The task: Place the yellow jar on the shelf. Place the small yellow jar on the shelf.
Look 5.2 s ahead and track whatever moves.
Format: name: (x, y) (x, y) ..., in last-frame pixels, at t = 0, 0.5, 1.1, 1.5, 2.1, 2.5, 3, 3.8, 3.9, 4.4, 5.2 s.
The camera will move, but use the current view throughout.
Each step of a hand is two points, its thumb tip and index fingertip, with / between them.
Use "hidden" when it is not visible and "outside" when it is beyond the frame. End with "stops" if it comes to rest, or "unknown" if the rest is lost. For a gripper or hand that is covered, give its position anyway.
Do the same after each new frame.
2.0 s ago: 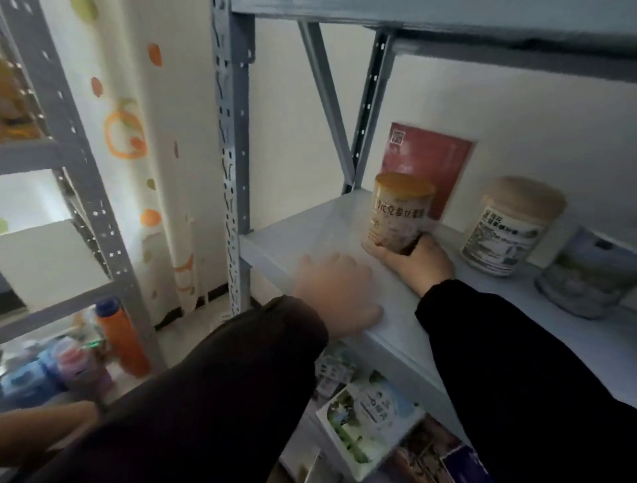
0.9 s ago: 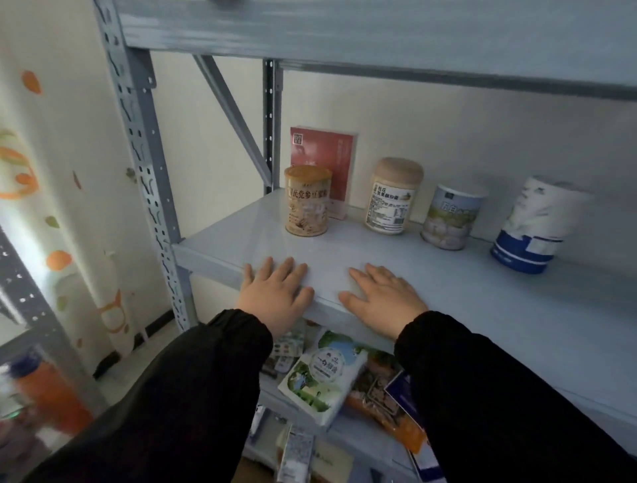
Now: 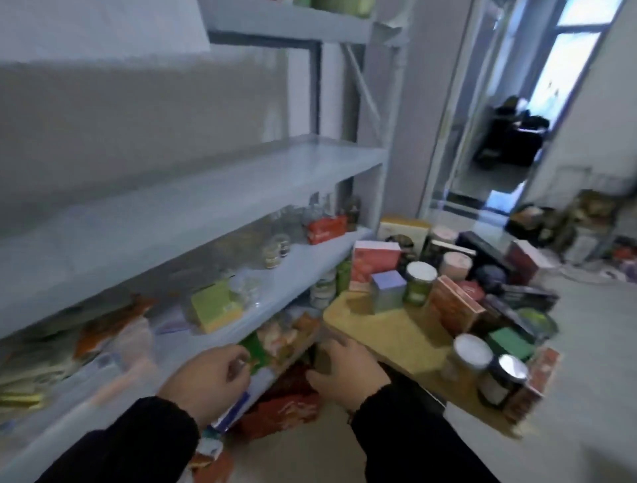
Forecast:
small yellow jar with white lid: (466, 362) (466, 362) (473, 358) (470, 351) (425, 285) (293, 290) outside outside outside outside outside
left hand: (250, 364)/(251, 362) (418, 364)/(419, 360) (476, 363)/(485, 339) (482, 359)/(483, 333) (428, 240)/(410, 239) (251, 265)/(249, 263) outside outside outside outside outside
right hand: (306, 372)/(318, 356) (455, 385)/(467, 376) (500, 367)/(504, 366) (523, 338)/(518, 332) (426, 308)/(422, 277) (298, 321)/(286, 292) outside outside outside outside outside

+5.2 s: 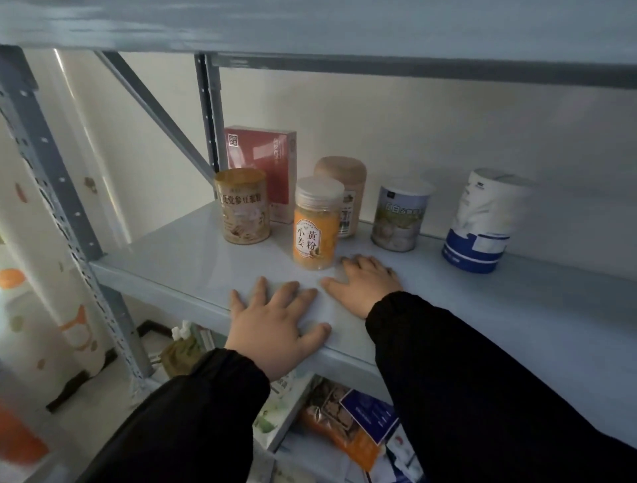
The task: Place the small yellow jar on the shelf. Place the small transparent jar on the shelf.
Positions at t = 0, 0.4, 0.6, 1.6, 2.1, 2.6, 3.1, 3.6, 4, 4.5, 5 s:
small clear jar with dark contents and silver lid: hidden hidden hidden hidden hidden hidden hidden hidden outside (406, 261) (401, 240)
left hand: (326, 323)/(313, 283) (408, 360)/(378, 316) outside/(613, 433) unknown
right hand: (323, 276)/(341, 256) (448, 368)/(454, 322) outside unknown

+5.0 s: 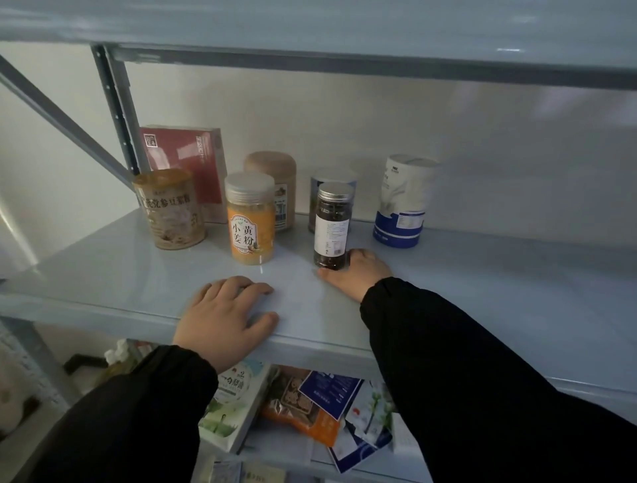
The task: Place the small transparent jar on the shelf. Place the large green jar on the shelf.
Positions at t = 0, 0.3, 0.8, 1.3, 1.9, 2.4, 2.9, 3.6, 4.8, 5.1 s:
left hand: (270, 312)/(266, 293) (302, 330)/(288, 309) outside unknown
right hand: (315, 266)/(341, 255) (364, 316)/(382, 284) outside unknown

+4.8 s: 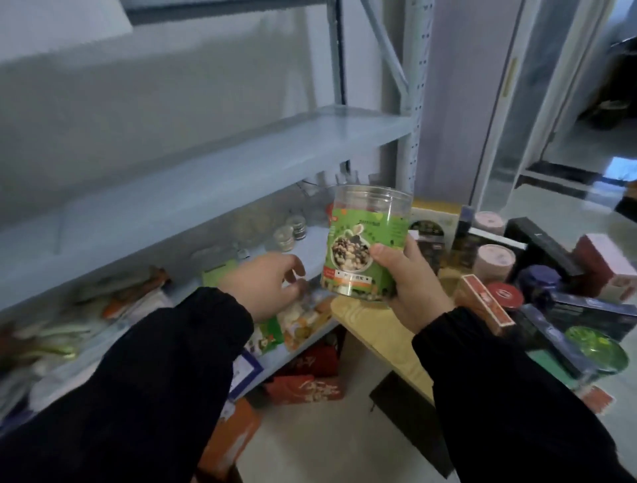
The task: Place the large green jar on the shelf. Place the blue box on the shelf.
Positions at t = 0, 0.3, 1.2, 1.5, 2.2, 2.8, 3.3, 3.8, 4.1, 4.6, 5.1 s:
large jar with green label: (364, 242) (195, 274) outside outside outside stops
left hand: (306, 278)/(304, 272) (141, 333)/(143, 325) outside outside outside outside outside (242, 312)/(247, 297) (368, 305)/(365, 293) (413, 287)/(411, 278) (401, 289)/(400, 276)
right hand: (368, 249)/(372, 226) (166, 294)/(202, 255) outside outside outside outside outside/(9, 356) (246, 329)/(270, 314) (376, 320)/(387, 293) (423, 301)/(433, 286) (427, 273)/(437, 270)

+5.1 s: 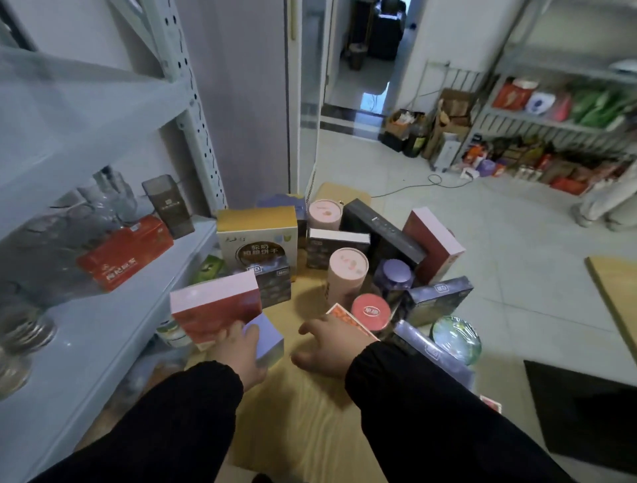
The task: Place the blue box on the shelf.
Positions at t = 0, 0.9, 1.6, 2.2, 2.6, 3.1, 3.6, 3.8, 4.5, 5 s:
blue and teal box: (262, 342) outside hidden hidden hidden hidden hidden hidden hidden hidden
left hand: (262, 365)/(253, 343) outside unknown
right hand: (294, 354)/(302, 328) outside unknown

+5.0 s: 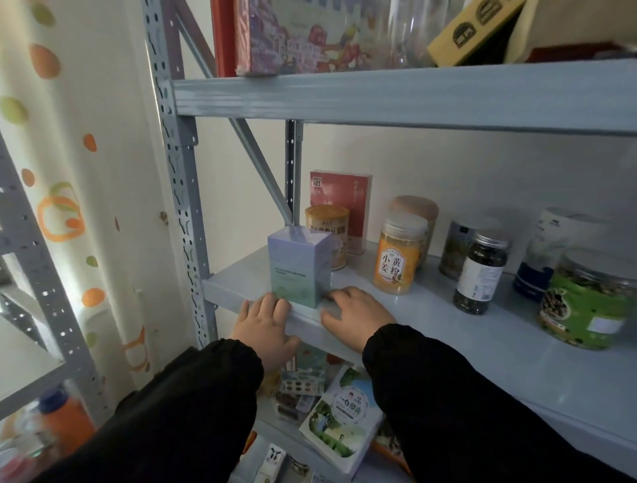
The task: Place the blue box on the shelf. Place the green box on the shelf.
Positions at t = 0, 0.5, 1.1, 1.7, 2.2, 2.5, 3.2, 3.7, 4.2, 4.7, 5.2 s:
left hand: (298, 335)/(285, 315) (398, 360)/(382, 335) outside unknown
right hand: (325, 309)/(329, 295) (422, 357)/(430, 326) outside unknown

